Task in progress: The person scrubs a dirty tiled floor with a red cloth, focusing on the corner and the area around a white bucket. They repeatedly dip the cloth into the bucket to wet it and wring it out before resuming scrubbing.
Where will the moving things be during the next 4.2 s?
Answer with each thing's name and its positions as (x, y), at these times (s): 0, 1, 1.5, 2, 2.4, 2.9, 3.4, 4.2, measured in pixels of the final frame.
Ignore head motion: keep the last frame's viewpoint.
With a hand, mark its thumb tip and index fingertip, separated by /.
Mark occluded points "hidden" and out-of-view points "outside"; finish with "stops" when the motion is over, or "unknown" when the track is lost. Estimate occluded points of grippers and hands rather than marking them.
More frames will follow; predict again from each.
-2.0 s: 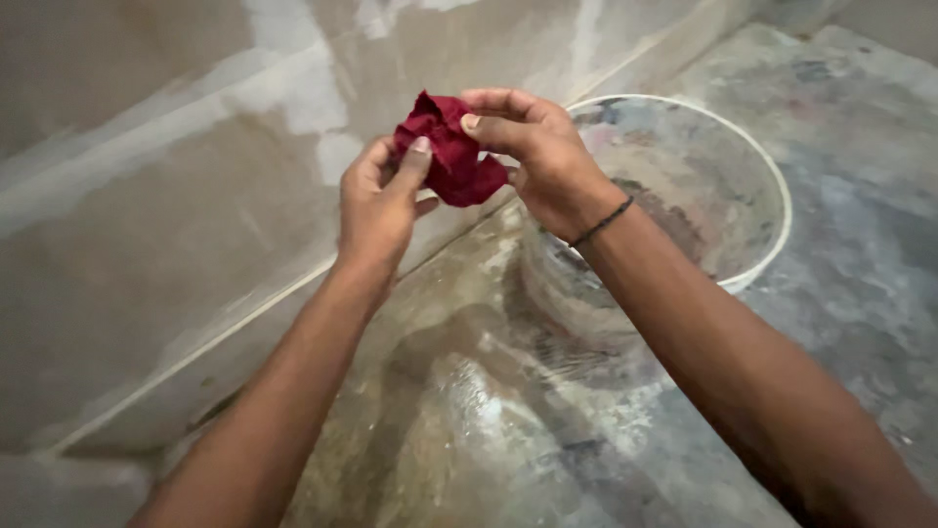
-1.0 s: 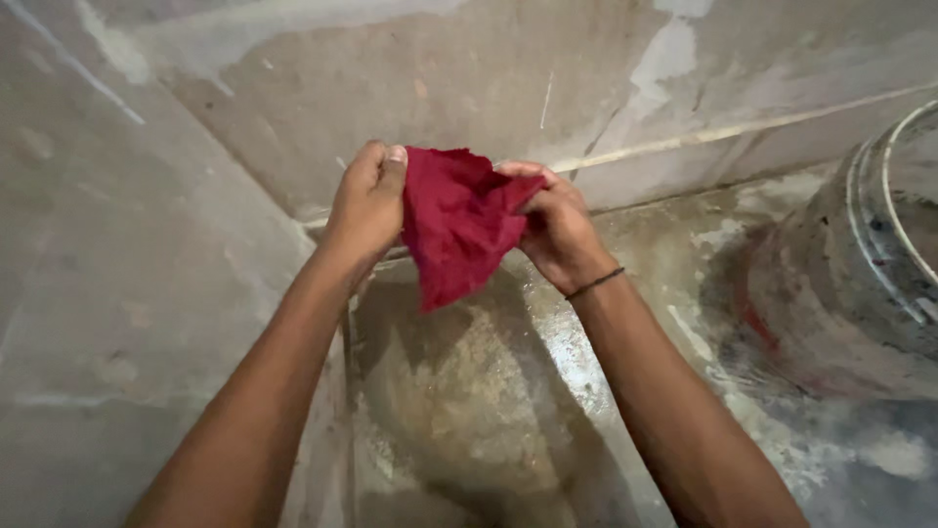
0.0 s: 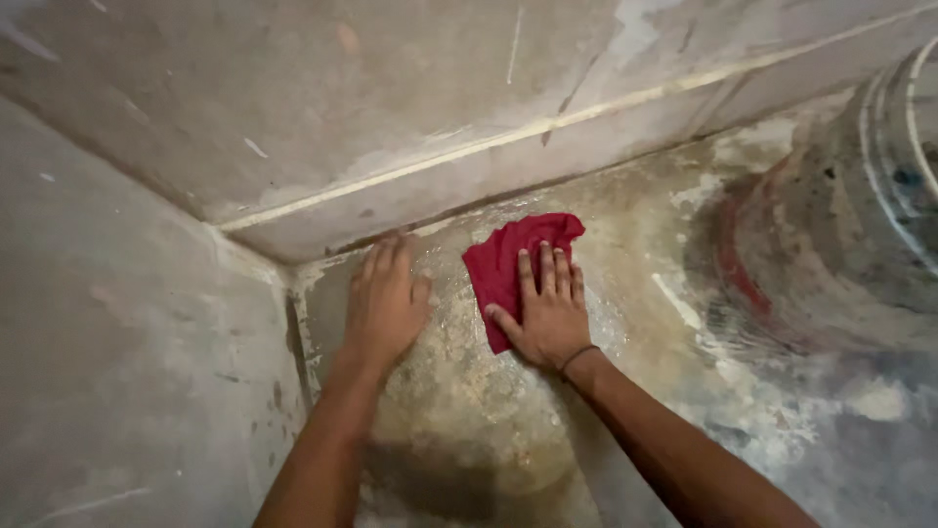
red cloth: (516, 267) (538, 226) (586, 244) (528, 270) (485, 224) (388, 235) (274, 293) (502, 423)
left hand: (421, 274)/(401, 234) (419, 319)/(395, 281) (425, 327)/(403, 290) (422, 326)/(399, 290) (378, 327)/(353, 297) (348, 330)/(320, 302) (292, 325)/(280, 306) (458, 355)/(450, 332)
right hand: (494, 307)/(528, 251) (551, 273)/(542, 234) (560, 288)/(578, 256) (545, 303)/(537, 276) (484, 248)/(486, 221) (425, 267)/(408, 226) (299, 312)/(289, 286) (530, 442)/(523, 444)

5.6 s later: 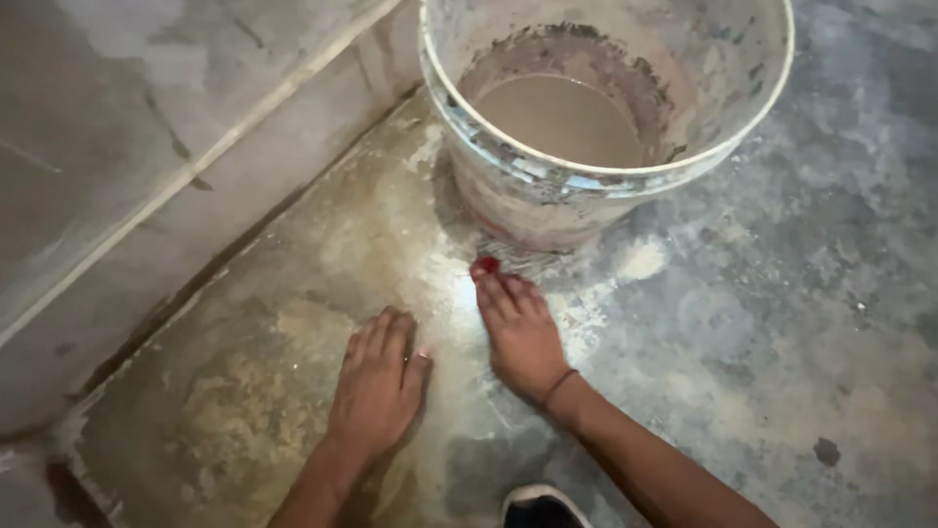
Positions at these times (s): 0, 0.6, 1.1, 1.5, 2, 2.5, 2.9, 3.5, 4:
red cloth: (487, 267) (758, 280) (565, 287) (639, 273) (747, 314) (517, 318) (749, 295) (572, 258) (695, 259)
left hand: (422, 353)/(405, 319) (490, 299)/(483, 268) (554, 258)/(541, 238) (564, 240)/(563, 227) (512, 267)/(512, 239) (501, 273)/(498, 246) (495, 274)/(493, 243) (494, 270)/(490, 239) (481, 267)/(479, 239)
right hand: (499, 328)/(480, 282) (741, 318)/(747, 280) (533, 325)/(527, 304) (634, 308)/(624, 281) (727, 350)/(729, 316) (493, 367)/(481, 342) (734, 335)/(730, 298) (571, 303)/(561, 266) (689, 296)/(678, 268)

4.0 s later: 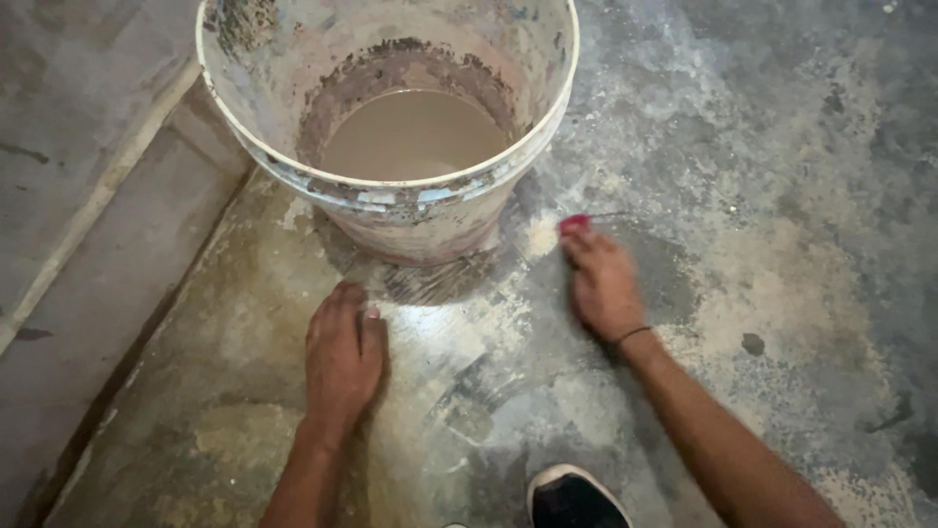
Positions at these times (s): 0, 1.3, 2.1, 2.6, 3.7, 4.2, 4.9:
red cloth: (575, 227) (627, 224) (377, 320) (648, 244) (806, 324) (735, 327) (810, 356)
left hand: (370, 315)/(359, 286) (358, 323)/(347, 296) (313, 320)/(299, 293) (488, 333)/(499, 306) (617, 333)/(630, 268) (611, 341)/(638, 267) (617, 342)/(640, 266)
right hand: (581, 263)/(563, 240) (626, 257)/(614, 229) (370, 379)/(350, 366) (662, 302)/(641, 259) (816, 367)/(798, 331) (703, 357)/(725, 325) (781, 393)/(795, 357)

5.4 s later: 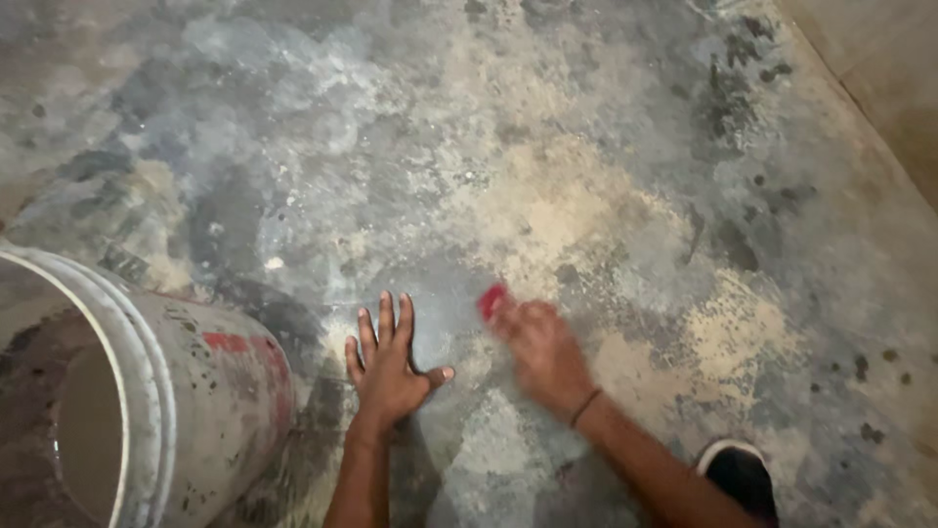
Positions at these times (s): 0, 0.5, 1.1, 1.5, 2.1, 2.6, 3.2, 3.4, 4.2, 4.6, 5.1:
red cloth: (494, 304) (491, 313) (545, 214) (467, 358) (572, 266) (508, 225) (483, 305) (485, 232) (483, 229) (592, 282) (492, 236)
left hand: (454, 377)/(402, 296) (452, 379)/(400, 299) (453, 382)/(402, 300) (453, 379)/(401, 297) (453, 382)/(402, 300) (456, 382)/(403, 299) (454, 359)/(402, 305) stops
right hand: (508, 342)/(491, 311) (500, 359)/(485, 328) (541, 250)/(529, 224) (481, 397)/(461, 375) (570, 298)/(561, 277) (516, 262)/(499, 239) (494, 353)/(478, 325) (500, 271)/(480, 247) (496, 280)/(474, 248) (596, 321)/(578, 291) (518, 289)/(484, 252)

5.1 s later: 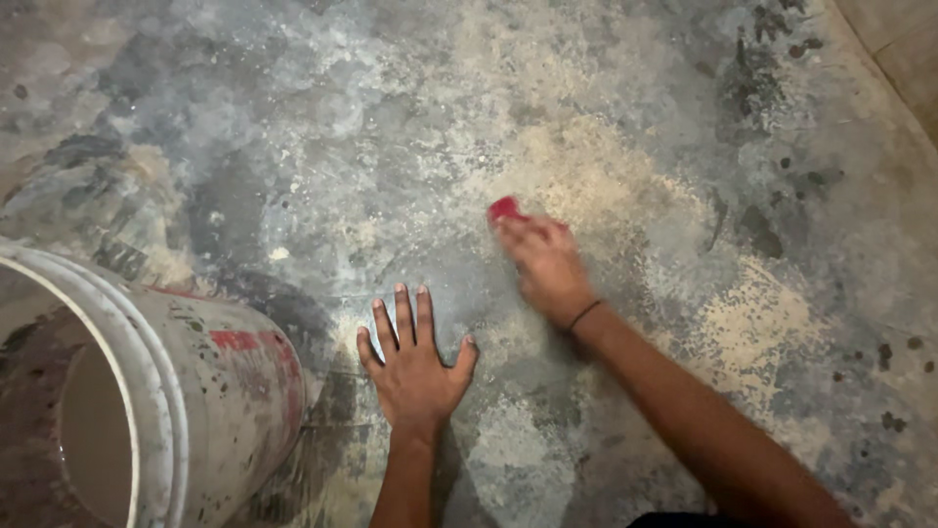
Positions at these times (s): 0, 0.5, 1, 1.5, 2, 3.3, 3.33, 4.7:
red cloth: (506, 213) (570, 304) (604, 197) (570, 293) (566, 183) (597, 182) (609, 174) (667, 254)
left hand: (466, 338)/(419, 289) (463, 333)/(416, 285) (464, 335)/(417, 287) (463, 333)/(416, 284) (465, 336)/(418, 287) (485, 307)/(439, 270) (493, 302)/(450, 265) (575, 278)/(550, 234)
right hand: (533, 268)/(498, 229) (572, 349)/(549, 313) (609, 255)/(587, 211) (574, 350)/(553, 310) (595, 238)/(557, 203) (616, 239)/(594, 205) (629, 233)/(608, 197) (680, 305)/(654, 270)

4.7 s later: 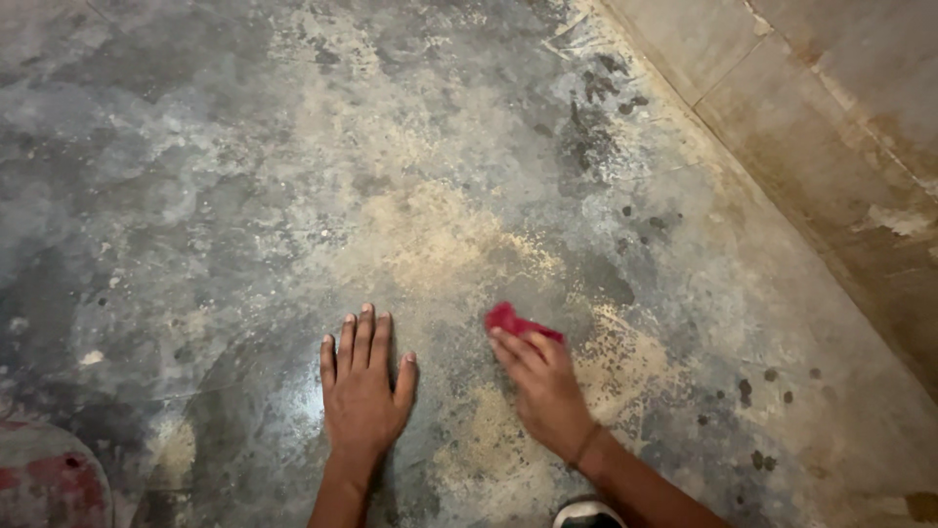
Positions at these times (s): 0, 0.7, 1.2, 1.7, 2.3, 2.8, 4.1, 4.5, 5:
red cloth: (509, 321) (600, 288) (529, 210) (582, 305) (644, 216) (588, 291) (690, 191) (703, 288) (678, 202)
left hand: (407, 358)/(380, 315) (403, 355)/(379, 312) (403, 357)/(379, 314) (403, 358)/(378, 314) (408, 364)/(380, 322) (452, 321)/(404, 291) (538, 300)/(519, 254) stops
right hand: (527, 372)/(496, 339) (610, 331)/(582, 300) (552, 264)/(517, 226) (593, 350)/(564, 325) (641, 262)/(629, 226) (594, 346)/(575, 308) (683, 243)/(674, 199) (691, 337)/(681, 295) (680, 251)/(662, 209)

